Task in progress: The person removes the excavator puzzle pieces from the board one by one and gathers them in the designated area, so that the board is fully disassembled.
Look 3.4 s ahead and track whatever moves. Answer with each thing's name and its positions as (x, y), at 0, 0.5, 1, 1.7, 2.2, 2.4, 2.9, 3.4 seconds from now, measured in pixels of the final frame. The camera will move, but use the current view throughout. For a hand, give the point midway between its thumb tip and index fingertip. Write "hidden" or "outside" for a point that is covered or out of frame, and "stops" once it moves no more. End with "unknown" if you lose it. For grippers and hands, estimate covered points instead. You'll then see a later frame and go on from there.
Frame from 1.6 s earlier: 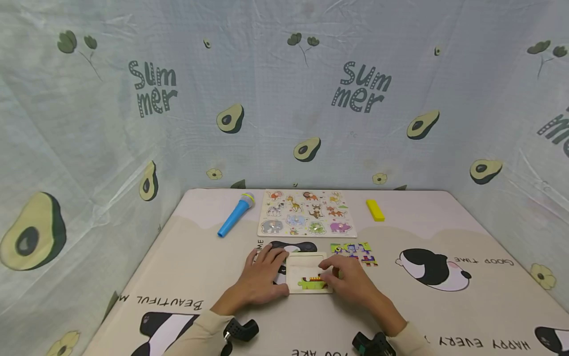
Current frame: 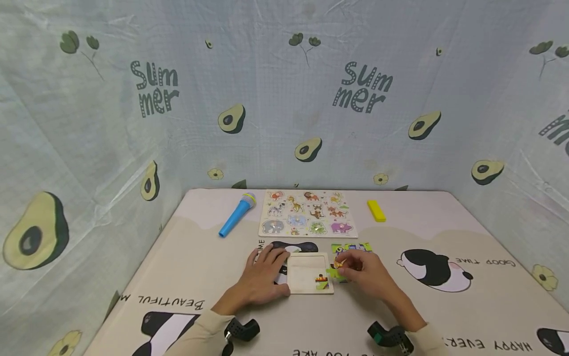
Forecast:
green and orange edge puzzle piece: (337, 271) (356, 274) (357, 276) (355, 277) hidden hidden hidden hidden
right hand: (333, 267) (354, 270) (359, 273) (346, 269) (318, 280) (316, 282) (317, 283) (318, 276)

